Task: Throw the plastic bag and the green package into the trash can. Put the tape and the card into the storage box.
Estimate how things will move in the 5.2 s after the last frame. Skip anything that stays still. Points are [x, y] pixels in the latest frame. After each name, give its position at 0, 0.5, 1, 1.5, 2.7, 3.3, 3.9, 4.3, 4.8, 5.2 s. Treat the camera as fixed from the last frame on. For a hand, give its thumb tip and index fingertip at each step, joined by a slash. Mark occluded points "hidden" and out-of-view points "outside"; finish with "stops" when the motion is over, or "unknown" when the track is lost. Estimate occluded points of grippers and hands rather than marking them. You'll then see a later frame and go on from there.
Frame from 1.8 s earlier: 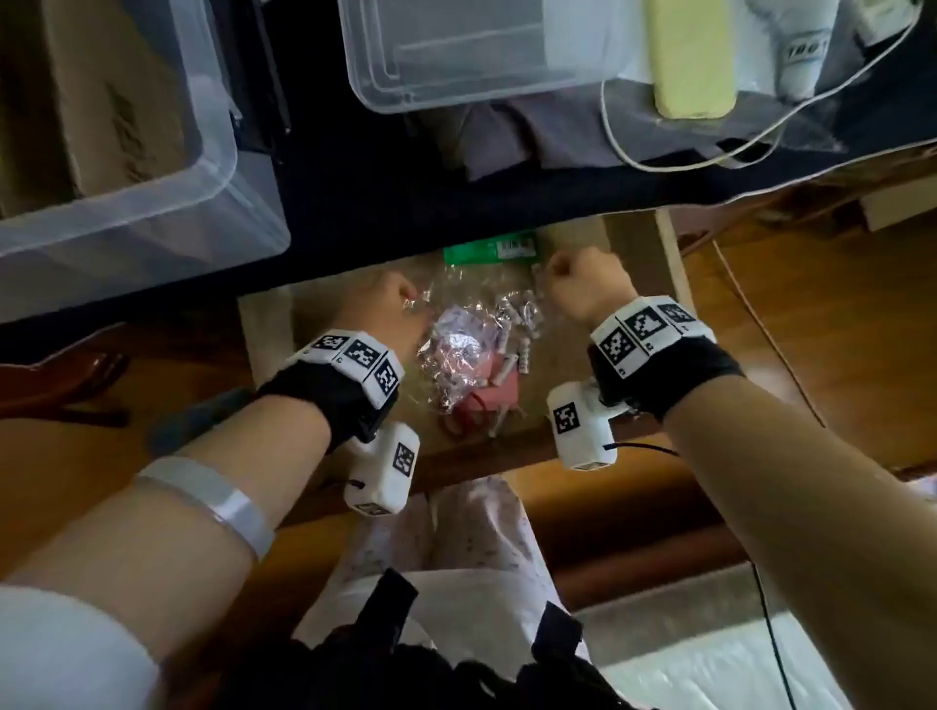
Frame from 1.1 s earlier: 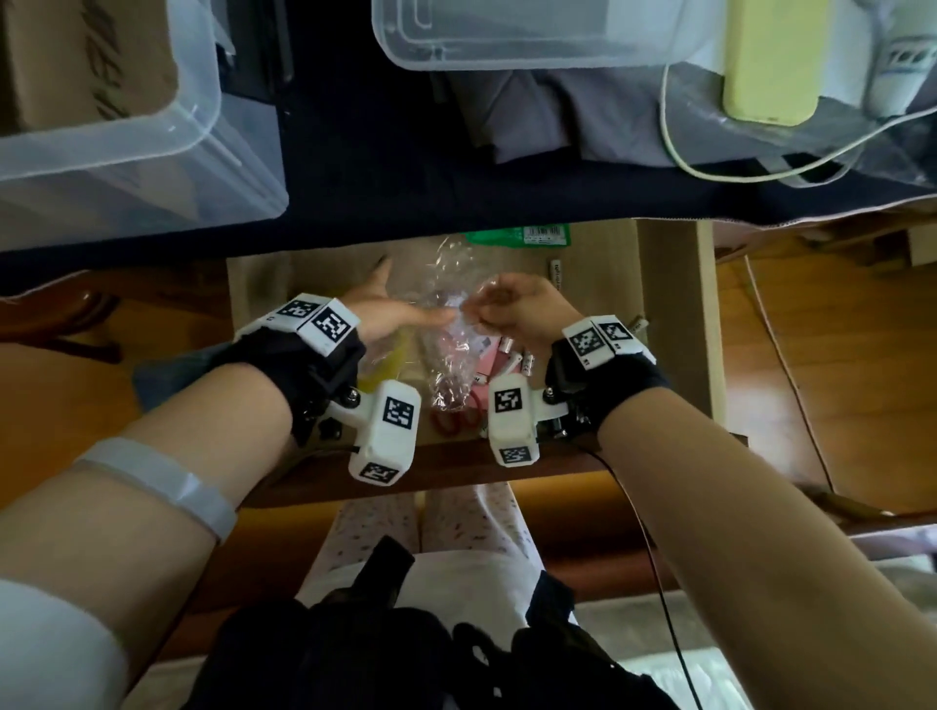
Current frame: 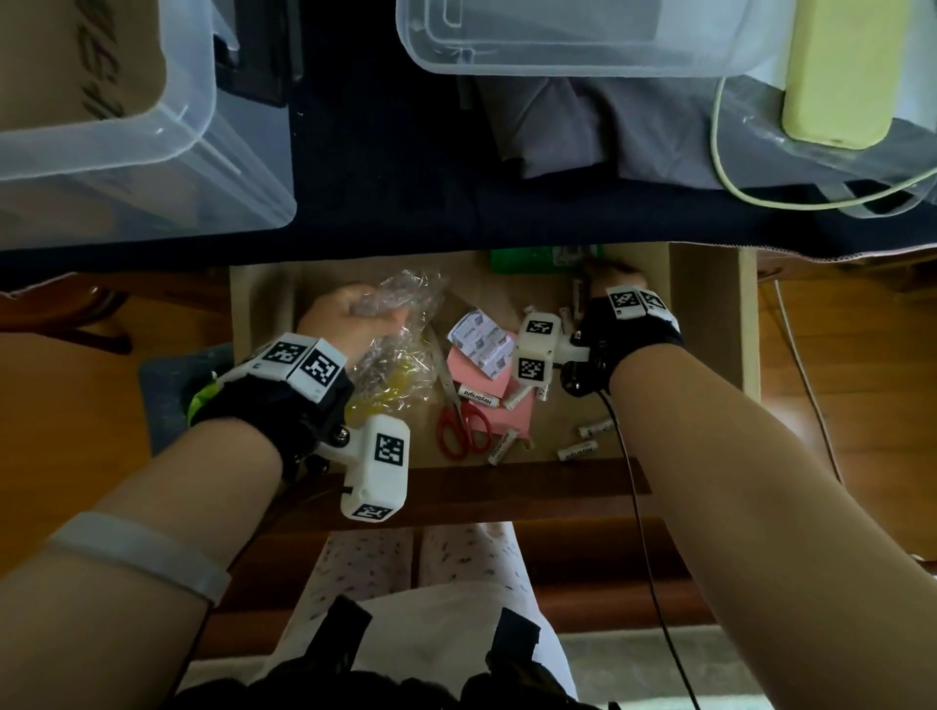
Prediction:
clear plastic bag: [395, 340] [349, 336] outside [126, 463] [210, 402] stops
green package: [542, 259] [488, 306] [9, 430] [178, 449] [214, 418] stops
yellow tape roll: [384, 384] [384, 384] [384, 384] [384, 384] [384, 384] [384, 384] [356, 341] [350, 339] [270, 334] hidden
printed card with pink note: [480, 348] [480, 348] [480, 348] [480, 348] [480, 348] [480, 348] [480, 348] [474, 344] [424, 286] outside
left hand: [409, 307]/[375, 287] [350, 314]/[334, 281] outside [122, 464]/[112, 459] outside [367, 344]/[366, 355] [430, 357]/[386, 355] [411, 365]/[378, 373] [296, 281]/[282, 304] unknown
right hand: [568, 274]/[591, 261] [498, 333]/[486, 322] [14, 491]/[34, 472] [196, 442]/[199, 452] [11, 428]/[1, 444] [454, 352]/[443, 359] [473, 358]/[504, 320] [478, 358]/[495, 317] [446, 320]/[431, 301] outside

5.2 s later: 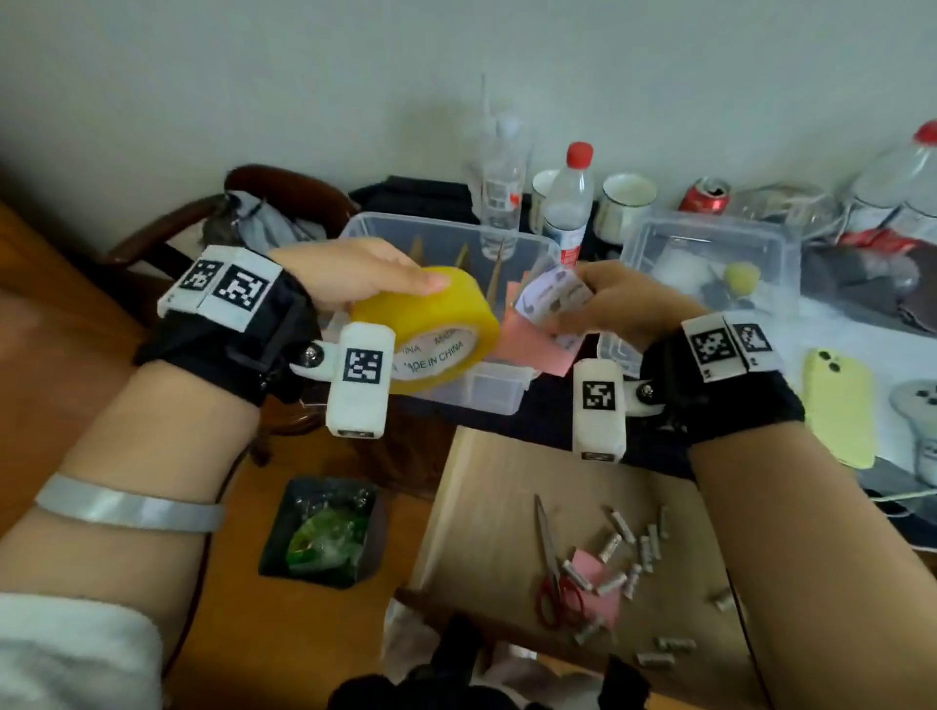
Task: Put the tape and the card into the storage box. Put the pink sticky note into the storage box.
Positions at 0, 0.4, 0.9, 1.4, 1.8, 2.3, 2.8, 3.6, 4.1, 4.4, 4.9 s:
yellow tape roll: [425, 329] [356, 248] [346, 259] [366, 301] [357, 302] stops
printed card with pink note: [546, 310] [511, 263] [517, 276] [534, 292] [533, 290] [537, 309] [498, 374] stops
pink sticky note: [594, 587] [594, 587] [594, 587] [594, 587] [594, 587] [594, 587] [594, 587] [594, 587] [594, 587] [598, 562] [606, 517]
left hand: [451, 292]/[440, 313] [350, 204]/[365, 235] [353, 225]/[350, 259] [365, 278]/[350, 301] [377, 291]/[354, 289] [398, 271]/[404, 259] [452, 317]/[473, 314] [559, 532]/[570, 536] unknown
right hand: [544, 333]/[531, 312] [506, 267]/[500, 255] [513, 269]/[509, 262] [525, 284]/[527, 278] [522, 283]/[526, 279] [533, 291]/[531, 297] [543, 316]/[551, 316] [606, 555]/[601, 548] unknown

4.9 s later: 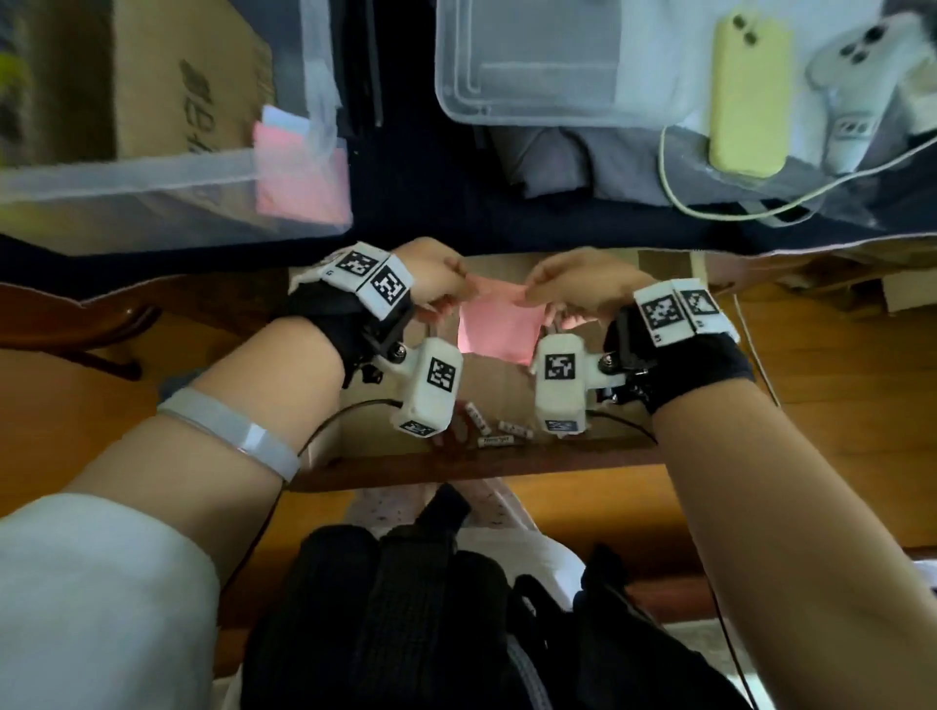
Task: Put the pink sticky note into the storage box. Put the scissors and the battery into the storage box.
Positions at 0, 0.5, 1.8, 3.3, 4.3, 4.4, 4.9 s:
pink sticky note: [501, 324] [386, 82] [317, 177] stops
red-handled scissors: [457, 425] [457, 425] [457, 425] [429, 369] [397, 129] [299, 24] outside
cardboard divider: [190, 88] hidden outside hidden outside stops
few white batteries: [533, 331] [533, 331] hidden [534, 348] [475, 292] [455, 265] [311, 67]
left hand: [480, 296]/[475, 294] outside [194, 10]/outside [444, 339]/[437, 343] outside outside outside
right hand: [515, 308]/[525, 304] [376, 12]/[390, 29] [390, 186]/[408, 205] [523, 375]/[522, 338] [471, 307]/[465, 300] [455, 288]/[437, 270] [325, 115]/[301, 78]

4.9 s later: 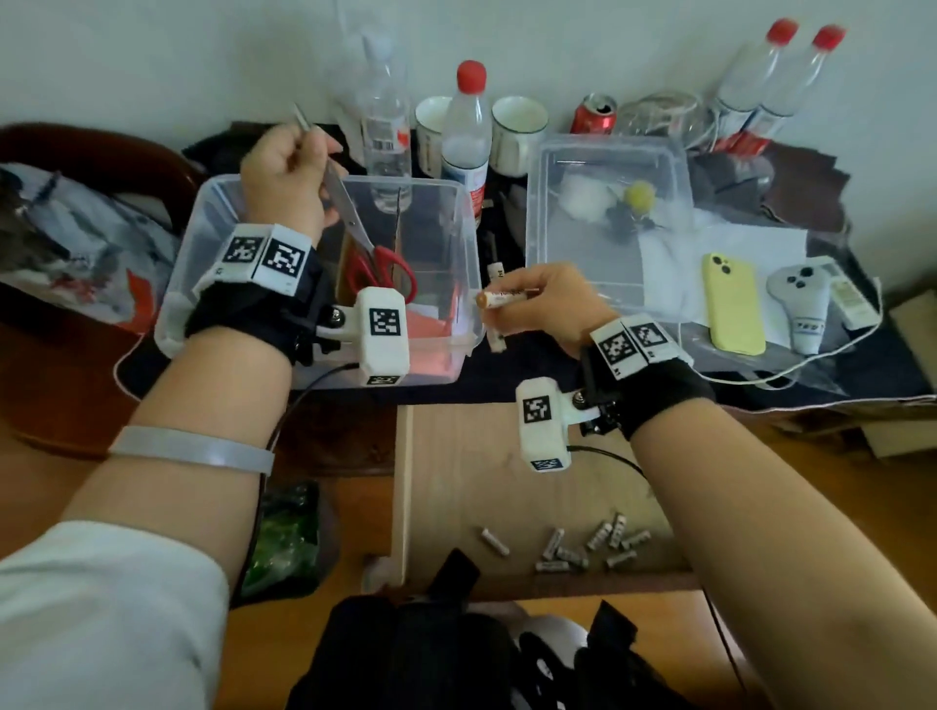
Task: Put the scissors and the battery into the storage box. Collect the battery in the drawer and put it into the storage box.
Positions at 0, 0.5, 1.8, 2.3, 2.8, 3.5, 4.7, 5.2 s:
red-handled scissors: [363, 242] [341, 229] [375, 328] [375, 328] [375, 328] hidden hidden hidden
cardboard divider: [400, 234] [400, 234] [400, 234] [400, 234] [400, 234] [392, 255] hidden hidden
few white batteries: [496, 302] [446, 260] [339, 244] [302, 275] [317, 297] hidden hidden hidden
left hand: [315, 131]/[342, 147] [303, 131]/[321, 146] [265, 240]/[276, 224] [286, 282]/[308, 257] [310, 277]/[323, 275] [347, 299]/[350, 268] [494, 516]/[486, 530] [553, 543]/[554, 547]
right hand: [487, 320]/[475, 300] [433, 269]/[433, 245] [326, 260]/[323, 241] [286, 280]/[293, 272] [354, 273]/[335, 266] [390, 297]/[379, 266] [639, 541]/[639, 528] unknown

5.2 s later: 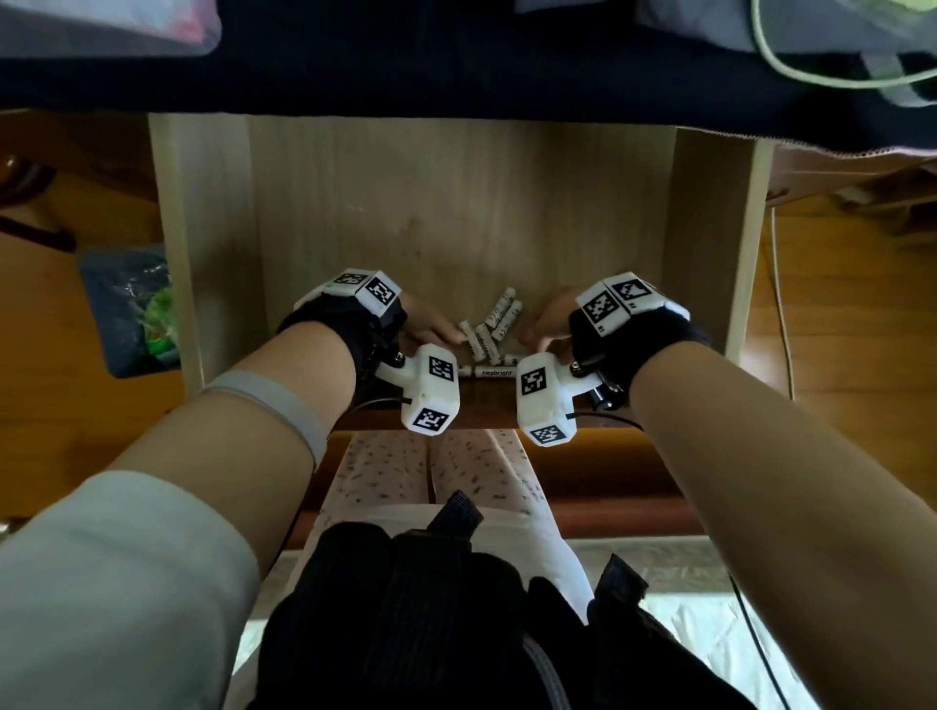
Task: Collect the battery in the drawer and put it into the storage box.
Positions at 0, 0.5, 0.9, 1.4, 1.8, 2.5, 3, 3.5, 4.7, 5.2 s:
handful of white batteries: [470, 340] [470, 340] [414, 324] [434, 281] [398, 301] [393, 297] [399, 293] [410, 265] [398, 280] [385, 286]
white battery: [499, 307] [499, 307] [499, 307] [474, 301] [460, 297] [477, 294] [480, 300] [373, 243] hidden hidden
white battery: [508, 319] [508, 319] [508, 319] [508, 319] [508, 319] [508, 319] [508, 319] [508, 319] [440, 283] [324, 296]
left hand: [461, 346]/[457, 354] [445, 376]/[449, 378] [454, 307]/[437, 322] [479, 277]/[467, 296] [449, 266]/[426, 276] [412, 255]/[405, 275] [412, 264]/[431, 266] [423, 217]/[451, 238] [374, 232]/[404, 258] [390, 242]/[393, 265]

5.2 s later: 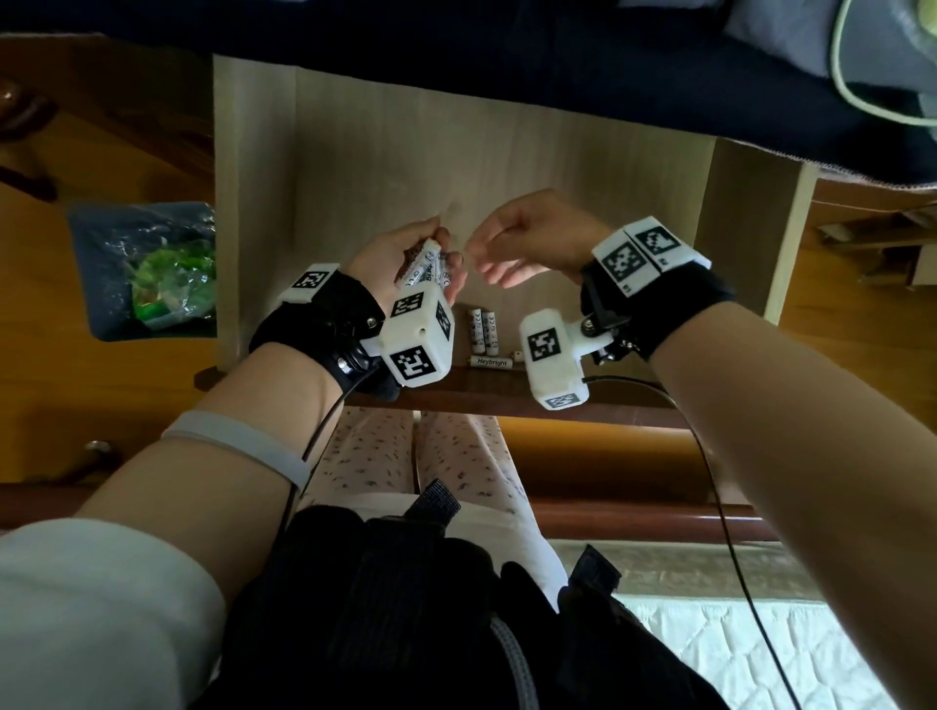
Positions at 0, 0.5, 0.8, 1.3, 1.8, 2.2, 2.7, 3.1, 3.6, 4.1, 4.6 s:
handful of white batteries: [426, 266] [405, 262] [396, 257] [401, 255] [420, 247] [409, 255] [403, 256] [404, 254] [390, 249] [378, 270] [363, 214]
pair of white batteries: [485, 331] [485, 331] [483, 339] [481, 320] [456, 232] [415, 245] hidden hidden hidden hidden hidden
white battery: [527, 357] [527, 357] [527, 357] [527, 357] [527, 357] [527, 357] [527, 357] [522, 372] [530, 329] [520, 321] [506, 309]
white battery: [490, 362] [490, 362] [490, 362] [490, 362] [490, 362] [490, 362] [490, 362] [490, 362] [490, 362] [485, 364] [452, 289]
left hand: [439, 222]/[446, 245] [409, 202]/[419, 240] [396, 201]/[406, 235] [400, 201]/[413, 234] [416, 200]/[448, 222] [431, 198]/[451, 241] [413, 207]/[422, 235] [411, 207]/[423, 234] [393, 200]/[404, 228] [381, 218]/[394, 249] [351, 144]/[375, 186]
right hand: [473, 255]/[467, 253] [487, 329]/[454, 313] [472, 332]/[466, 335] [473, 326]/[473, 316] [457, 235]/[441, 229] [416, 253]/[393, 239] [534, 344]/[522, 346] [533, 368]/[519, 375] [513, 328]/[488, 346] [495, 364]/[481, 360] [462, 331]/[466, 313]

